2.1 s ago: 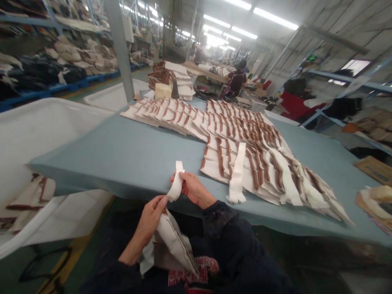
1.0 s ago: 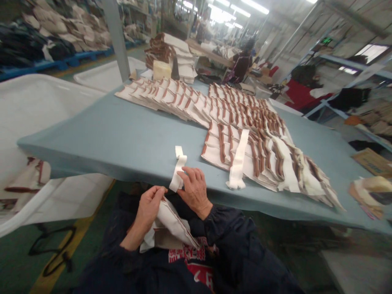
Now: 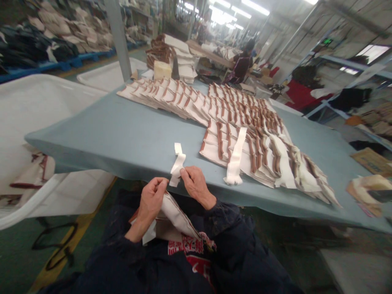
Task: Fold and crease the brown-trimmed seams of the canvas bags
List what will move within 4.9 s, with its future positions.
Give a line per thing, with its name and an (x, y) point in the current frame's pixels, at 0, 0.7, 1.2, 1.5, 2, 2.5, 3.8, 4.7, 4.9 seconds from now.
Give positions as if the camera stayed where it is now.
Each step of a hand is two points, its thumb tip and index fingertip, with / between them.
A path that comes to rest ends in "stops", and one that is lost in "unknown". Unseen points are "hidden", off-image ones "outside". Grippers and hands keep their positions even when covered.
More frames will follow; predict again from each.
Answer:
brown-trimmed canvas bag: (171, 219) (164, 208) (162, 211) (163, 207) (164, 208) (165, 206) (147, 283) (156, 279) (153, 278)
white tape strip: (178, 165) (178, 158) (182, 162) (180, 157) (182, 162) (181, 156) (180, 161) stops
white tape strip: hidden (182, 158) (193, 128) (195, 123) (212, 116) (227, 90) (151, 194) (161, 210) (159, 208)
left hand: (166, 180)/(168, 185) (175, 178)/(176, 171) (174, 180)/(177, 172) (173, 179)/(177, 172) (173, 179)/(176, 172) (172, 178)/(176, 171) (134, 206)/(136, 214) (144, 204)/(141, 207) (143, 212)/(139, 204)
right hand: (181, 169)/(183, 181) (187, 151)/(189, 161) (200, 110)/(197, 116) (204, 99)/(204, 102) (223, 77)/(221, 81) (236, 62)/(234, 66) (125, 212)/(158, 202) (159, 219)/(160, 219) (152, 221)/(161, 212)

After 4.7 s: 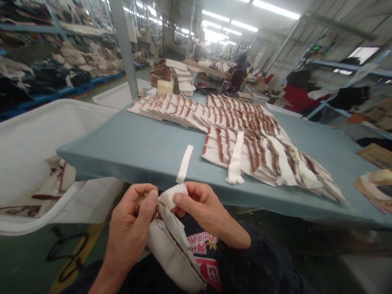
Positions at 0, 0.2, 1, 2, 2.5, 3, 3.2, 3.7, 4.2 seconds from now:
brown-trimmed canvas bag: (170, 249) (168, 249) (160, 250) (153, 237) (136, 197) (132, 192) (132, 190) (147, 175) (128, 174)
white tape strip: hidden hidden hidden (159, 184) (149, 149) (142, 165) (142, 166) (138, 136) (137, 139)
white tape strip: (171, 196) (170, 195) (163, 199) (198, 154) (186, 123) (224, 114) (235, 96) (212, 132) (201, 150)
left hand: (158, 192)/(156, 197) (158, 198)/(153, 195) (156, 195)/(151, 222) (139, 190)/(135, 210) (132, 159)/(129, 169) (134, 157)/(133, 166) (134, 157)/(132, 165) (137, 130)/(136, 136) (127, 124)/(126, 135)
right hand: (171, 195)/(171, 204) (167, 196)/(172, 199) (150, 211)/(174, 216) (208, 136)/(213, 146) (206, 110)/(210, 118) (223, 96)/(226, 108) (238, 79)/(241, 97) (212, 117)/(216, 135) (204, 133)/(205, 156)

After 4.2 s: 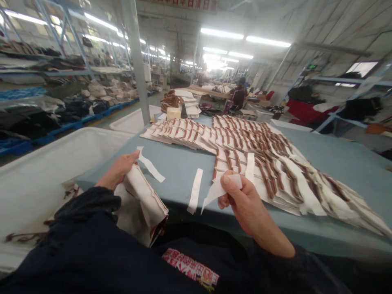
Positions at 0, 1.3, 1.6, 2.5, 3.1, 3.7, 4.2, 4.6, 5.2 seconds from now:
brown-trimmed canvas bag: (141, 204) (157, 278) (147, 257) (150, 257) (159, 271) (166, 271) (161, 284) (163, 284) (166, 283)
white tape strip: (218, 189) (191, 246) (172, 260) (175, 280) (179, 288) (192, 277) (182, 275) (179, 263) (185, 264)
left hand: (142, 154)/(140, 163) (173, 239)/(186, 238) (190, 263)/(199, 261) (106, 214)/(122, 234) (139, 231)/(152, 255) (166, 247)/(168, 265) (166, 258)/(168, 282) (167, 256)/(172, 272) (169, 256)/(174, 276)
right hand: (222, 175)/(222, 193) (217, 243)/(218, 258) (217, 241)/(213, 236) (177, 276)/(179, 291) (181, 276)/(181, 292) (192, 273)/(195, 287) (176, 270)/(182, 280) (174, 261)/(185, 272) (177, 259)/(188, 271)

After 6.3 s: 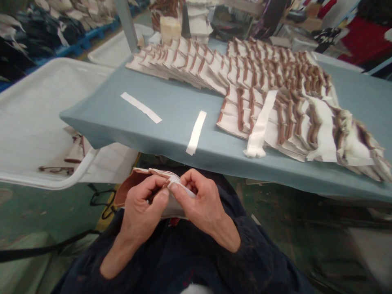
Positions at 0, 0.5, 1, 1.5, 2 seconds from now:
brown-trimmed canvas bag: (159, 192) (158, 196) (153, 205) (150, 219) (158, 215)
white tape strip: (181, 189) (170, 210) (166, 214) (164, 245) (169, 241)
left hand: (166, 188)/(170, 194) (160, 197)/(163, 207) (154, 199)/(154, 209) (151, 216)/(162, 224) (153, 208)/(165, 213)
right hand: (171, 185)/(181, 193) (161, 186)/(174, 200) (163, 184)/(173, 200) (133, 248)/(162, 211) (149, 222)/(179, 217)

